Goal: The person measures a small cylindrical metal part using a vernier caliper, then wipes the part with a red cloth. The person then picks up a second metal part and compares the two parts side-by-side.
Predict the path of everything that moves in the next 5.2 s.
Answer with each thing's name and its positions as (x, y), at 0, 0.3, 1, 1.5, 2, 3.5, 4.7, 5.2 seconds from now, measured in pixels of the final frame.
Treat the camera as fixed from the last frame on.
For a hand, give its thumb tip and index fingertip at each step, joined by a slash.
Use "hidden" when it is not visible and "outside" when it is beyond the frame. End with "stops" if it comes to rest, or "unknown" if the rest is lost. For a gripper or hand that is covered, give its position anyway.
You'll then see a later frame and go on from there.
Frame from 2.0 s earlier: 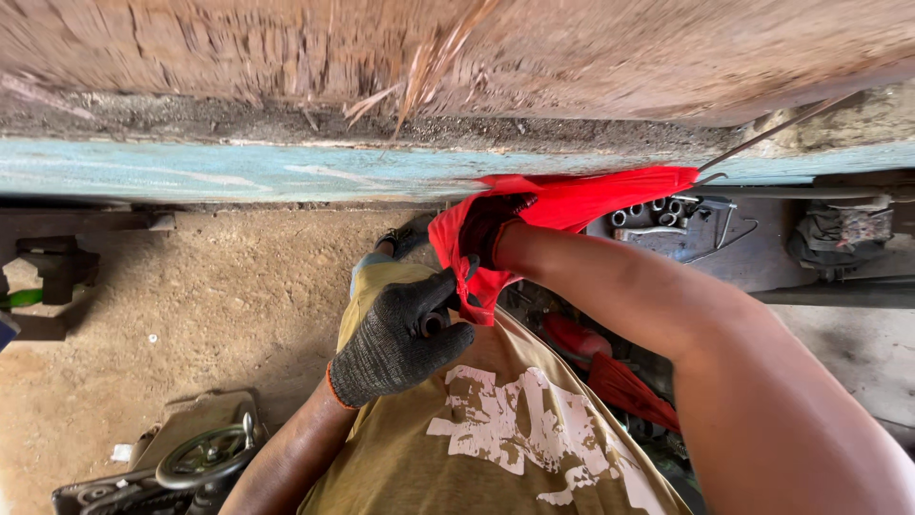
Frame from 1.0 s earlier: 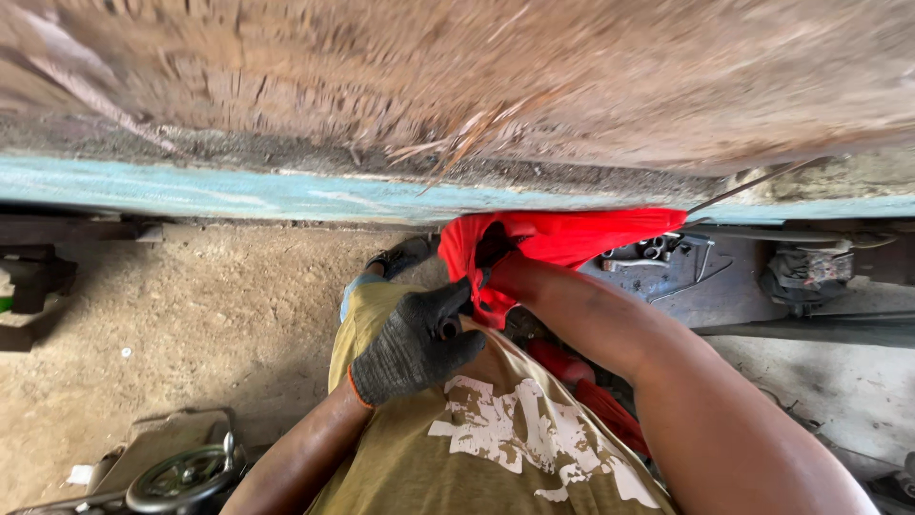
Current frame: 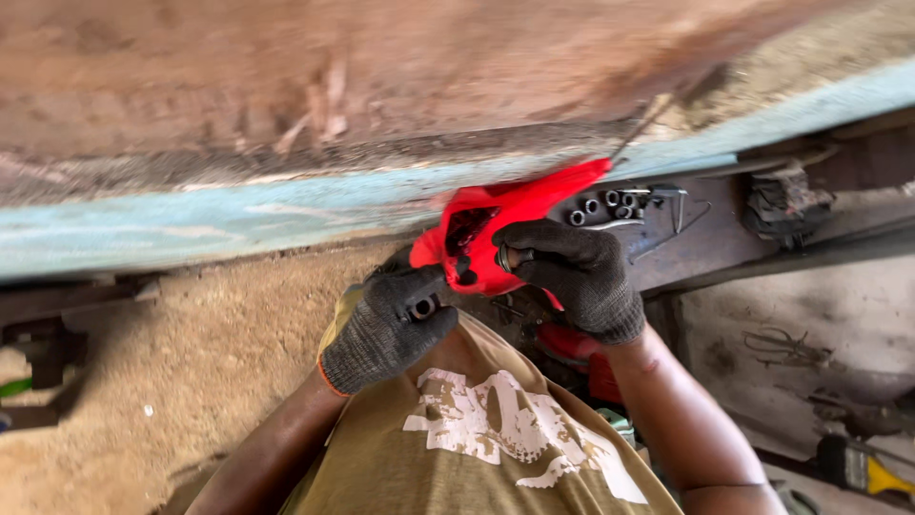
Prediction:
red cloth bag: (493, 226) (494, 210) (486, 190) (484, 192) (461, 188) (476, 135) (476, 135) hidden
grey cylindrical metal sleeve: (422, 308) hidden hidden hidden (569, 190) (633, 502) (541, 405) (523, 375)
flanged metal plug with copper band: (510, 257) (567, 253) hidden hidden hidden outside (530, 419) hidden
left hand: (461, 314)/(448, 269) (503, 265)/(509, 250) (581, 215)/(598, 185) (578, 194)/(588, 158) (592, 187)/(589, 169) (620, 489)/outside (540, 409)/(552, 401) (517, 379)/(530, 380)
right hand: (518, 278)/(515, 246) (570, 267)/(572, 246) (594, 220)/(593, 231) (622, 177)/(614, 188) (581, 189)/(576, 198) outside (532, 419)/(531, 421) (504, 371)/(508, 371)

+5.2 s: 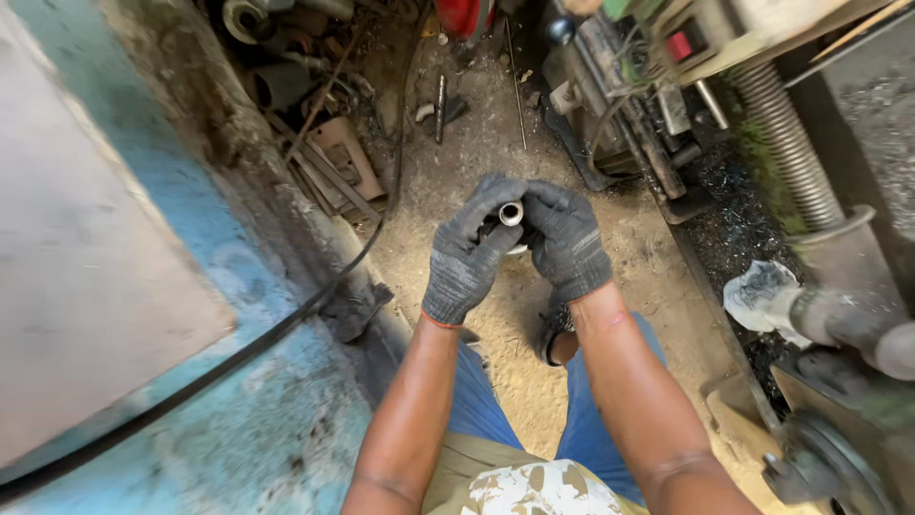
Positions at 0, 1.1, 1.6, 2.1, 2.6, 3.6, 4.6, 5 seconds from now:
grey cylindrical metal sleeve: (510, 215) (557, 207) (521, 203) (519, 213) (532, 216) (537, 214) (545, 238) (548, 203)
flanged metal plug with copper band: hidden (573, 229) (565, 221) (539, 230) (551, 232) (560, 224) hidden hidden
left hand: (523, 227)/(519, 190) (563, 225)/(567, 201) (521, 206)/(534, 206) (522, 223)/(536, 222) (536, 224)/(546, 216) (544, 228)/(546, 204) (550, 250)/(546, 221) (551, 225)/(555, 198)
right hand: (522, 204)/(520, 191) (569, 246)/(582, 219) (561, 234)/(578, 203) (538, 238)/(550, 213) (549, 244)/(560, 218) (553, 234)/(569, 207) (537, 246)/(540, 225) (549, 237)/(556, 213)

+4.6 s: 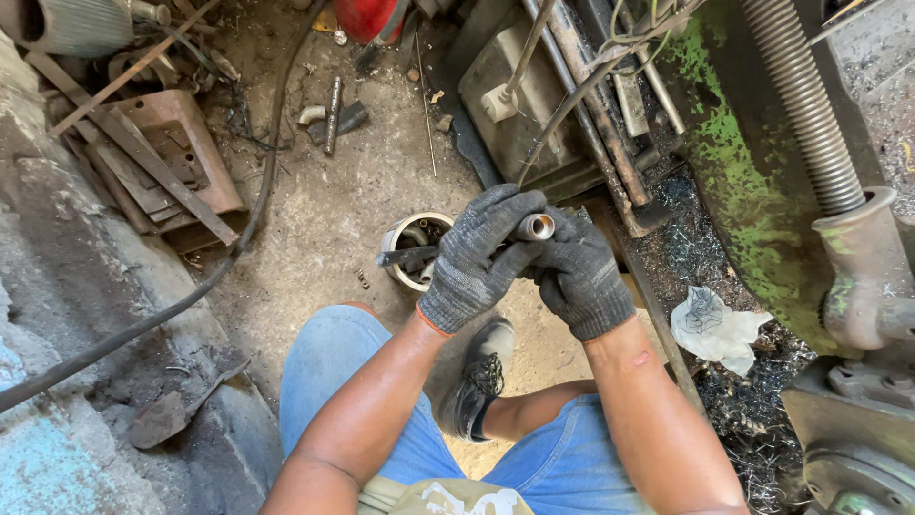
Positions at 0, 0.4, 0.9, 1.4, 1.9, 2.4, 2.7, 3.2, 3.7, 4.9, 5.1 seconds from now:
grey cylindrical metal sleeve: (536, 227) (519, 195) (533, 208) (572, 220) (562, 219) (544, 220) (526, 224) (498, 232) hidden hidden (504, 279)
flanged metal plug with copper band: hidden hidden hidden (540, 228) (529, 224) (515, 215) (501, 204) (493, 199) (512, 232) (522, 260) (524, 266)
left hand: (543, 246)/(539, 201) (526, 221)/(524, 190) (540, 237)/(543, 201) (545, 254)/(531, 210) (530, 240)/(523, 201) (516, 228)/(508, 188) (505, 218)/(498, 187) (497, 213)/(497, 194) (513, 234)/(529, 233) (536, 253)/(555, 281) (525, 239)/(536, 289)
right hand: (512, 248)/(515, 219) (517, 242)/(521, 212) (567, 230)/(581, 197) (583, 236)/(595, 205) (576, 236)/(578, 208) (567, 223)/(553, 235) (542, 234)/(533, 249) (512, 258)/(513, 253) (523, 249)/(523, 232) (531, 276)/(525, 258) (524, 288)/(511, 260)

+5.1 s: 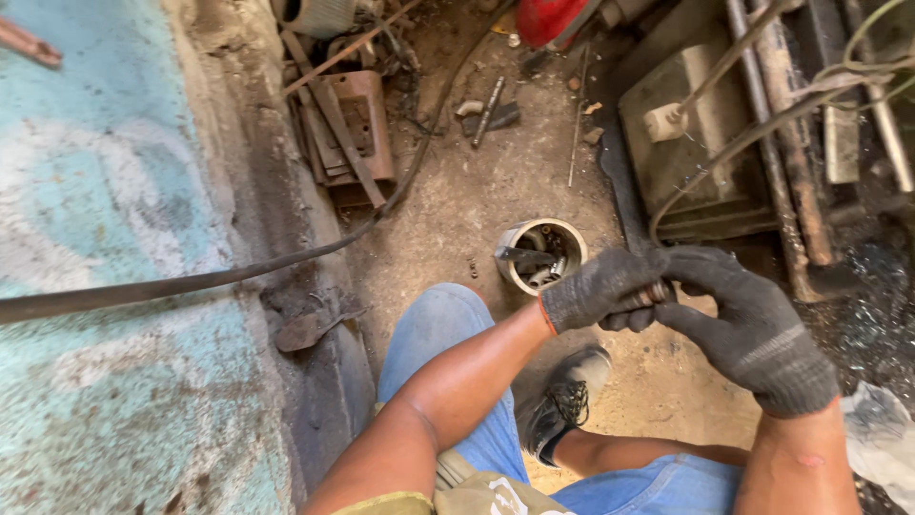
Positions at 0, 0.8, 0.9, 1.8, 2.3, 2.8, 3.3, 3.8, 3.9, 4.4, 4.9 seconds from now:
grey cylindrical metal sleeve: (633, 300) (641, 291) (655, 284) (629, 280) (642, 265) (645, 267) (651, 277) (658, 279) (658, 281) (655, 285) (653, 289)
flanged metal plug with copper band: (662, 292) (674, 286) (681, 283) (708, 277) (730, 259) (735, 259) (732, 258) (712, 269) (707, 273) (698, 276) (687, 283)
left hand: (672, 264)/(667, 321) (670, 286)/(669, 283) (671, 287)/(667, 282) (630, 281)/(657, 272) (643, 255)/(666, 236) (648, 260)/(665, 241) (661, 262)/(671, 263) (678, 276)/(697, 262) (679, 279)/(698, 261) stops
right hand: (656, 315)/(648, 282) (664, 304)/(673, 271) (668, 301)/(680, 268) (708, 295)/(713, 267) (727, 273)/(732, 253) (730, 267)/(739, 256) (729, 271)/(732, 257) (707, 279)/(723, 246) (703, 283)/(720, 248) (694, 288)/(707, 253) (683, 299)/(694, 261)

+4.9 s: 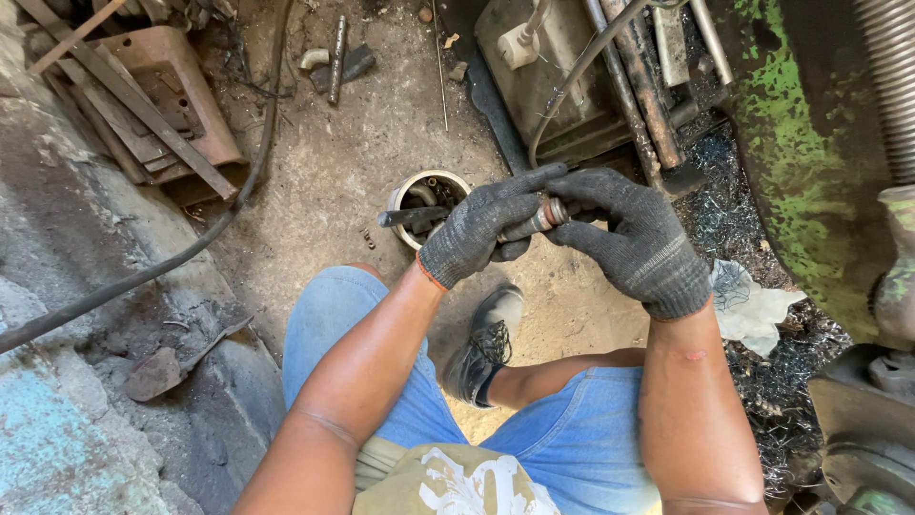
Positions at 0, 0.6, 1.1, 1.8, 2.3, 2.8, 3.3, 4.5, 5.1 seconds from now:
grey cylindrical metal sleeve: (526, 225) (521, 222) (517, 222) (520, 220) (518, 219) (516, 219) (518, 220) (533, 203) (535, 200)
flanged metal plug with copper band: (553, 213) (553, 206) (552, 206) (546, 208) (543, 209) (549, 205) (559, 202) (552, 203) (571, 179)
right hand: (552, 230)/(555, 189) (555, 222)/(557, 182) (550, 224)/(555, 182) (543, 222)/(548, 183) (537, 233)/(542, 190) (547, 224)/(550, 181) (551, 223)/(561, 179) (549, 226)/(550, 186) (572, 203)/(572, 160)

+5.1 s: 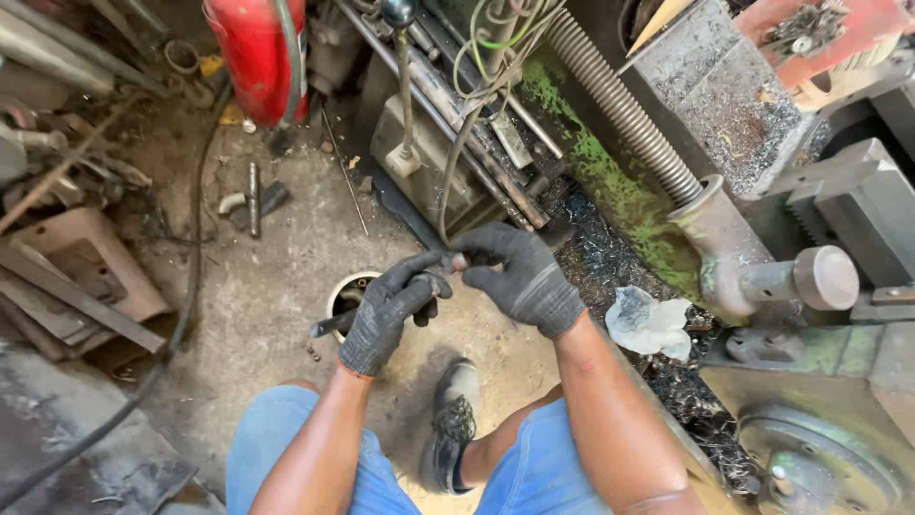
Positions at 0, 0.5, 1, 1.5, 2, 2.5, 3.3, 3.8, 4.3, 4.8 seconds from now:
grey cylindrical metal sleeve: (433, 285) (305, 303) outside outside (37, 355) (358, 326) (370, 279) (388, 286) stops
flanged metal plug with copper band: (455, 262) (445, 232) hidden hidden hidden hidden (453, 262) (435, 273) (435, 272) (439, 265)
short steel ring bushing: hidden hidden hidden hidden hidden (419, 300) (404, 261) (422, 273) (424, 273) (430, 270)
left hand: (436, 289)/(445, 264) (331, 264)/(341, 287) (54, 306)/(66, 290) outside (85, 309)/(86, 288) (414, 326)/(417, 291) (414, 278)/(394, 242) (431, 290)/(420, 257) stops
right hand: (462, 280)/(452, 247) (444, 244)/(446, 226) unknown

